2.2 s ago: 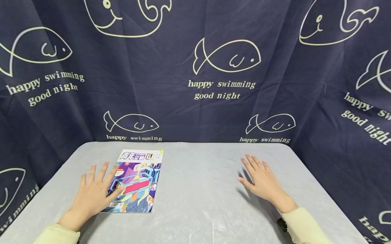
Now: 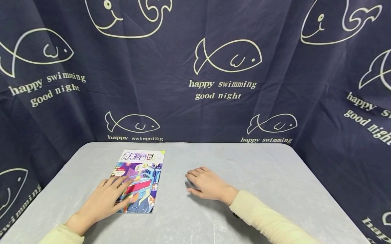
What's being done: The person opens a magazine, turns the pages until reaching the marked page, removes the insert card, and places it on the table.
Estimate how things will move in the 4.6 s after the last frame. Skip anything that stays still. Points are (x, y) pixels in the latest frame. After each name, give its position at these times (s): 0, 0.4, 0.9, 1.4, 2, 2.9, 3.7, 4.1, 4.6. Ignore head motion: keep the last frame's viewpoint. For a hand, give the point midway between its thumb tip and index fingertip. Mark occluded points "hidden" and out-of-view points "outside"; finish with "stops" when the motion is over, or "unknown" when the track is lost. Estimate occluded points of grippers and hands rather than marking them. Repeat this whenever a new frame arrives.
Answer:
left hand: (136, 190) (137, 193) (134, 198) (131, 202) (129, 204) stops
right hand: (189, 184) (180, 187) (168, 194) (159, 198) (155, 202) (155, 202) (154, 200) (154, 197) (151, 192)

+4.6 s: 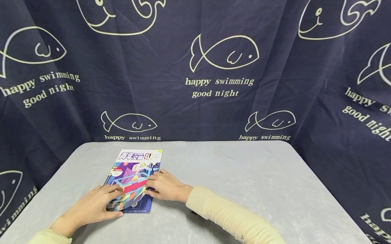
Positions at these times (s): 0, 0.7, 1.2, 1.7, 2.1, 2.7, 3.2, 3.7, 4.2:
left hand: (127, 206) (124, 201) (123, 195) (120, 187) (116, 183) (106, 177) (104, 177) (103, 179) (102, 179)
right hand: (149, 192) (148, 187) (152, 182) (152, 180) (151, 188) (152, 200) (152, 201) (152, 200) (152, 197)

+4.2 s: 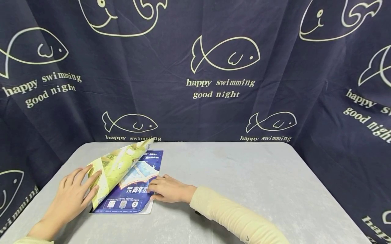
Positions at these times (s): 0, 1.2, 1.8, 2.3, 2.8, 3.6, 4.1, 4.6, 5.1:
colorful magazine: (124, 180) (123, 179) (121, 178) (116, 177) (112, 177) (108, 179) stops
left hand: (102, 179) (107, 183) (103, 185) (102, 181) (100, 186) (102, 189) (102, 190) (107, 195) (107, 201)
right hand: (152, 198) (153, 194) (153, 193) (153, 194) (152, 191) (150, 186) (148, 182) (146, 179) (143, 176)

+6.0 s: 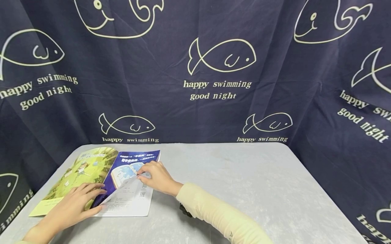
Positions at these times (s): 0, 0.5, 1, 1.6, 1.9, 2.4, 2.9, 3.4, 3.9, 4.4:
left hand: (109, 202) (107, 198) (103, 193) (98, 188) (97, 185) (99, 185) (101, 187) (102, 188) stops
right hand: (140, 177) (142, 174) (144, 175) (147, 185) (149, 191) (149, 196) stops

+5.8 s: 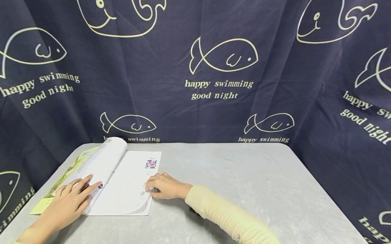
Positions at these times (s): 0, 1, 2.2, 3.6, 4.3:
left hand: (98, 191) (97, 195) (101, 201) (107, 201) (106, 196)
right hand: (151, 194) (152, 193) (145, 182) (143, 178) (144, 172)

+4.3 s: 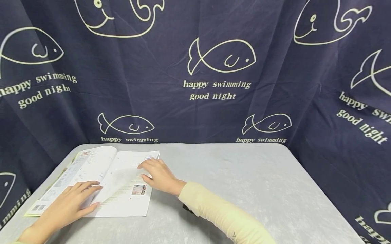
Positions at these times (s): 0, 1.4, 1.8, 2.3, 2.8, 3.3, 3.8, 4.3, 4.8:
left hand: (103, 197) (92, 186) (97, 188) (96, 190) (98, 192) (97, 193) (97, 193) (95, 197) (95, 198)
right hand: (142, 173) (148, 192) (149, 196) (149, 198) (149, 197) (149, 194) (149, 192) (149, 191) (147, 189)

